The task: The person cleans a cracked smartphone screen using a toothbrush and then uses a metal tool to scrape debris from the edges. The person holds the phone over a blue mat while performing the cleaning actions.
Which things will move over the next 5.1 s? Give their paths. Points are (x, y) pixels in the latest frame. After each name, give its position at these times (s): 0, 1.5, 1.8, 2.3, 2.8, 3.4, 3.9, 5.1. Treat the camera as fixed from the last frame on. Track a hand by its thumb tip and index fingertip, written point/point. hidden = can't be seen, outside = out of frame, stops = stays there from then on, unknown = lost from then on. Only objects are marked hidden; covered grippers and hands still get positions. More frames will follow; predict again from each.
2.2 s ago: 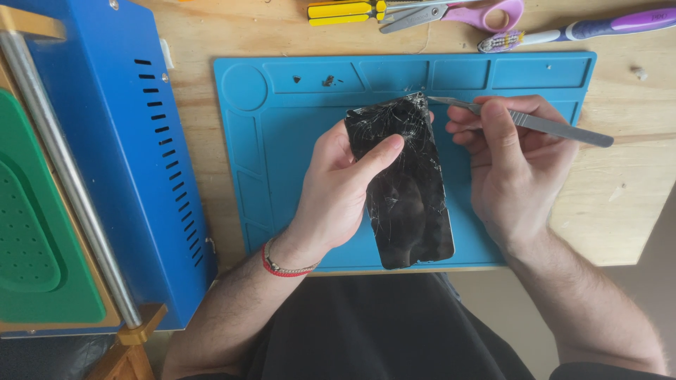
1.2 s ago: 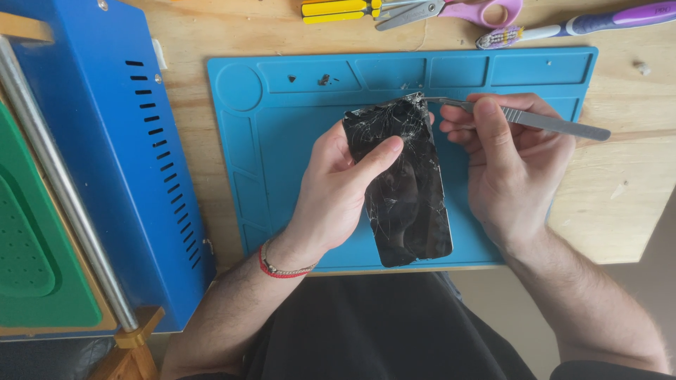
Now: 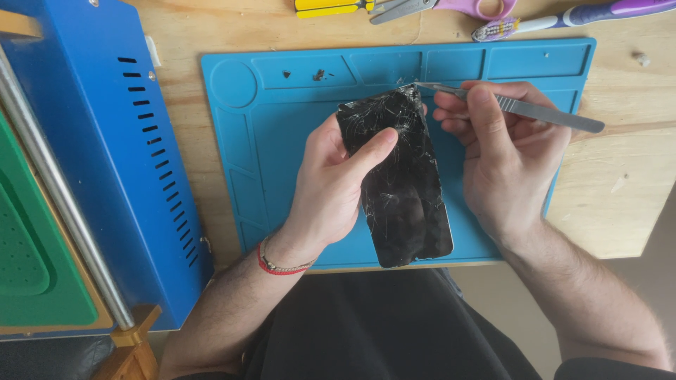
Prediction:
metal scalpel: (509, 104) (512, 104) (518, 107) (520, 113) (515, 106) (513, 102) (522, 105) (526, 94)
left hand: (394, 131)/(399, 119) (395, 136)/(398, 130) (397, 134)/(404, 123) (397, 133)/(401, 119) (400, 133)/(399, 131) (401, 134)/(390, 143) (400, 133)/(405, 118) (398, 136)/(400, 109)
right hand: (479, 89)/(471, 93) (482, 90)/(473, 94) (487, 95)/(477, 101) (488, 102)/(480, 110) (485, 94)/(473, 104) (480, 89)/(468, 93) (493, 95)/(490, 103) (501, 91)/(490, 88)

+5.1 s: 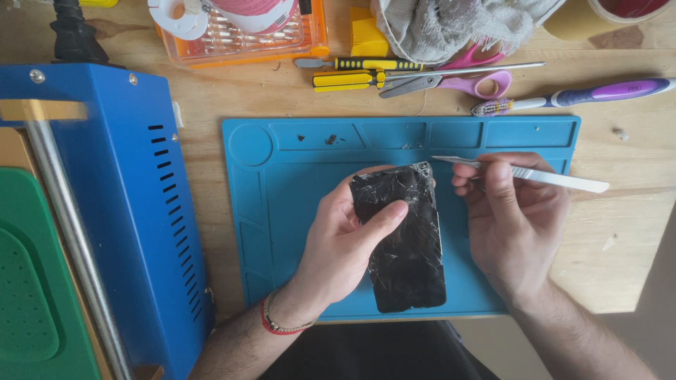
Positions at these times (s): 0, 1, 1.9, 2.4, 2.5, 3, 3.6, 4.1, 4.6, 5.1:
right hand: (497, 168)/(487, 162) (485, 169)/(485, 175) (482, 170)/(481, 175) (484, 168)/(482, 168) (487, 166)/(482, 167) (486, 167)/(480, 169) (487, 167)/(487, 170) (482, 172)/(484, 177) stops

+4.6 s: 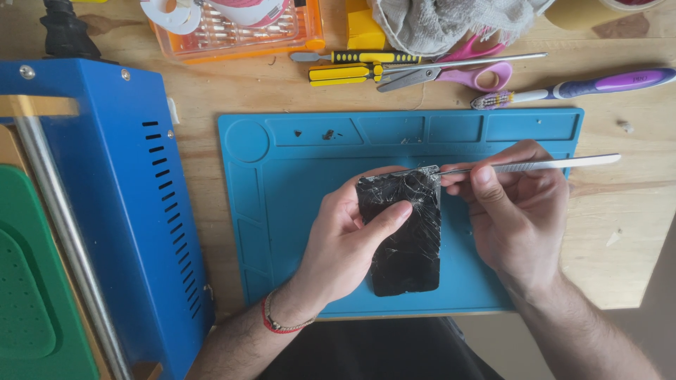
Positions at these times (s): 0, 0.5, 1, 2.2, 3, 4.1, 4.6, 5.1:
metal scalpel: (526, 167) (530, 167) (533, 163) (530, 167) (523, 160) (530, 161) (564, 165) (549, 175)
right hand: (479, 170)/(480, 173) (482, 168)/(484, 171) (490, 165)/(494, 170) (484, 164)/(487, 173) (483, 166)/(485, 171) (485, 164)/(485, 168) (528, 163)/(507, 168) (500, 172)/(494, 152)

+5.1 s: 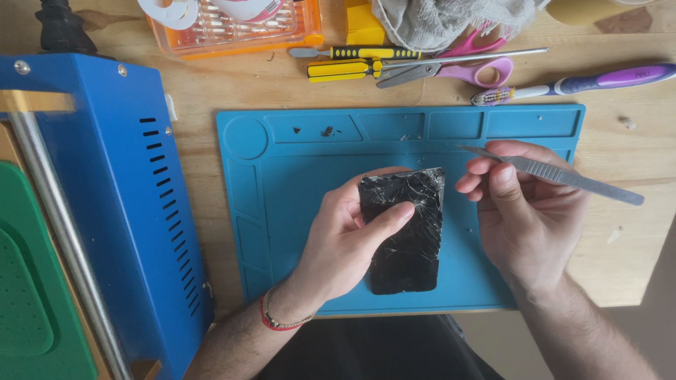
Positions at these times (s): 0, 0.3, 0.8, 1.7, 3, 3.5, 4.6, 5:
cracked black smartphone: (402, 232) (403, 232) (402, 230) (402, 231) (400, 239) (399, 247) (391, 257) (391, 253)
metal scalpel: (549, 172) (541, 161) (537, 164) (534, 163) (546, 162) (544, 167) (528, 192) (536, 182)
left hand: (410, 207)/(413, 178) (411, 207)/(412, 176) (409, 206)/(409, 174) (410, 206)/(411, 175) (410, 204)/(414, 183) (409, 202)/(412, 188) (400, 197)/(399, 191) (401, 196)/(401, 188)
right hand: (500, 169)/(494, 149) (484, 166)/(476, 164) (484, 158)/(484, 166) (483, 164)/(482, 170) (479, 170)/(480, 171) (475, 166)/(471, 170) (464, 174)/(465, 176) (474, 175)/(470, 179)

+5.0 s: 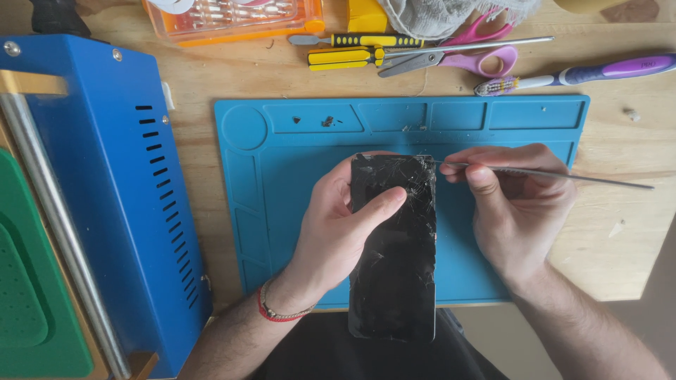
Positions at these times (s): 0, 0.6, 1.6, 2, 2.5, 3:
right hand: (478, 166)/(473, 171) (465, 162)/(469, 166) (465, 159)/(469, 164) (464, 160)/(465, 164) stops

